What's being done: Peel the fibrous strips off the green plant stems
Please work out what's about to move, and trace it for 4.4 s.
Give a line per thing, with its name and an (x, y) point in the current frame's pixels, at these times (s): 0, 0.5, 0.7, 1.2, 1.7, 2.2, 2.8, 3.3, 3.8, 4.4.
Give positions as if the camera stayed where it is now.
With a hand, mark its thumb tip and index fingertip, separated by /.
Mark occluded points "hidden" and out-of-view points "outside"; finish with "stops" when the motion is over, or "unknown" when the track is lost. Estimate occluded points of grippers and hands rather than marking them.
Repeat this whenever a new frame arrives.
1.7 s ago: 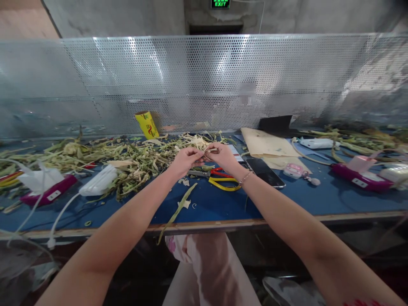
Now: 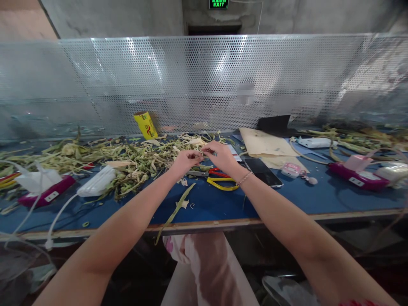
left hand: (205, 160)/(203, 159) (201, 154)/(198, 156) (201, 155)/(199, 157) (206, 158)/(202, 162) (206, 158)/(199, 155) (201, 150)/(201, 153) (204, 155)/(200, 154) (204, 155)/(201, 154) (201, 155)/(202, 152) (205, 154)/(203, 154)
right hand: (204, 152)/(200, 153) (203, 153)/(205, 153) (203, 153)/(204, 151) (201, 155)/(198, 154) (201, 154)/(200, 150) (201, 155)/(205, 148) (201, 158)/(207, 151) (201, 163)/(206, 154) (202, 160)/(207, 154) (203, 157)/(208, 151)

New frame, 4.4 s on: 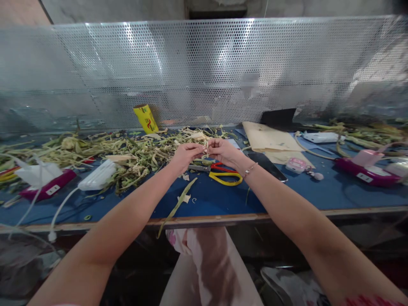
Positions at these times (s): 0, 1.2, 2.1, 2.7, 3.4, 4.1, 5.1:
right hand: (205, 151)/(209, 145) (205, 149)/(206, 143) (207, 147)/(208, 141) (207, 144)/(208, 140) (207, 142)/(209, 139) (208, 141)/(210, 138) (204, 146)/(210, 144)

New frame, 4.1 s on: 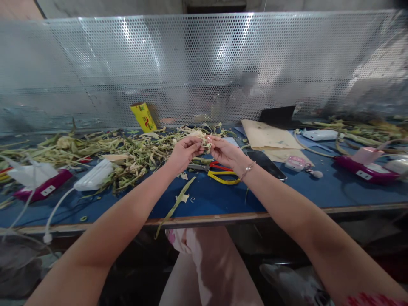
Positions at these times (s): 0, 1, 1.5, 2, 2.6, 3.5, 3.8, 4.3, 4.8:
left hand: (202, 143)/(201, 142) (203, 144)/(198, 142) (204, 145)/(206, 141) (201, 147)/(208, 148) (209, 153)/(208, 145) (205, 149)/(204, 148) (204, 147)/(203, 144) (203, 147)/(200, 141) (207, 147)/(200, 146)

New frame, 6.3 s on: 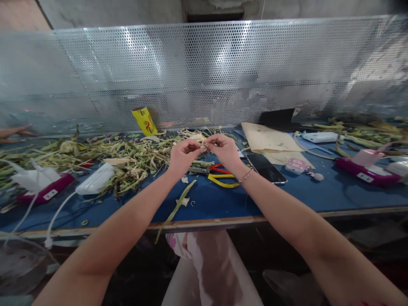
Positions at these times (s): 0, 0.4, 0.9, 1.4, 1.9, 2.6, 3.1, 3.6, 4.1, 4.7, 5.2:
left hand: (205, 150)/(201, 148) (207, 150)/(200, 148) (205, 150)/(202, 150) (203, 149)/(203, 150) (203, 148)/(202, 148) (200, 146)/(200, 147) (201, 147)/(203, 150) (205, 150)/(205, 153) (204, 149)/(203, 151) (209, 153)/(205, 156) (201, 144)/(198, 150)
right hand: (204, 145)/(205, 144) (204, 144)/(206, 144) (205, 145)/(207, 144) (205, 144)/(208, 142) (202, 145)/(206, 145) (203, 144)/(204, 142) (205, 139)/(208, 144) (208, 140)/(210, 146) (205, 139)/(208, 144) (212, 134)/(214, 141) (209, 138)/(210, 143)

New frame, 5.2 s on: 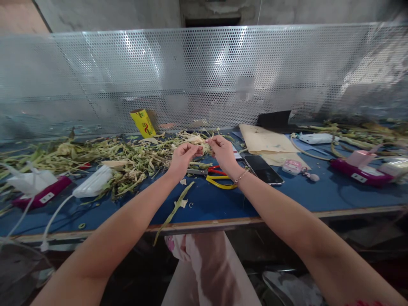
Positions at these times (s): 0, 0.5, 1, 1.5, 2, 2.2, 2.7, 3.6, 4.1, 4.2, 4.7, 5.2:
small pale plant stem piece: (205, 146) (202, 148) (199, 147) (199, 146) (201, 147) (201, 147) (198, 148) (203, 150) (207, 150) (207, 151) (200, 153) (197, 151)
left hand: (199, 146)/(196, 152) (201, 143)/(196, 154) (196, 144)/(192, 151) (190, 141)/(189, 148) (195, 143)/(190, 150) (193, 142)/(189, 150) (191, 140)/(189, 149) (205, 150)/(201, 151) (203, 153)/(200, 150) (204, 153)/(200, 150) (201, 150)/(197, 153) (195, 148)/(193, 150)
right hand: (207, 140)/(208, 145) (204, 144)/(203, 149) (200, 145)/(200, 150) (201, 143)/(202, 148) (204, 141)/(206, 146) (203, 140)/(205, 146) (201, 142)/(205, 149) (203, 145)/(205, 152) (207, 138)/(209, 146) (207, 138)/(209, 146) (201, 146)/(205, 154) (197, 149)/(200, 154)

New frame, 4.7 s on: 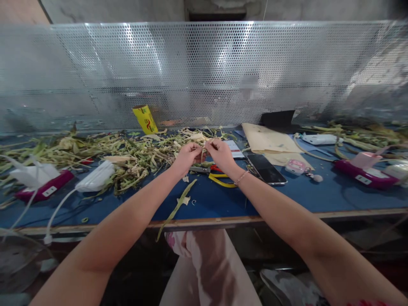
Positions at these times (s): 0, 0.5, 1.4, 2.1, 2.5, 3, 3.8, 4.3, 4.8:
left hand: (204, 147)/(200, 151) (198, 145)/(196, 147) (199, 143)/(196, 147) (205, 144)/(202, 145) (203, 145)/(198, 141) (207, 149)/(208, 145) (206, 147)/(203, 150) (204, 144)/(198, 149) (205, 145)/(198, 151)
right hand: (205, 143)/(208, 152) (200, 147)/(203, 151) (201, 146)/(206, 153) (204, 140)/(210, 150) (205, 138)/(210, 146) (204, 140)/(207, 147) (201, 147)/(203, 147) (202, 153)/(201, 146) (205, 154)/(200, 147)

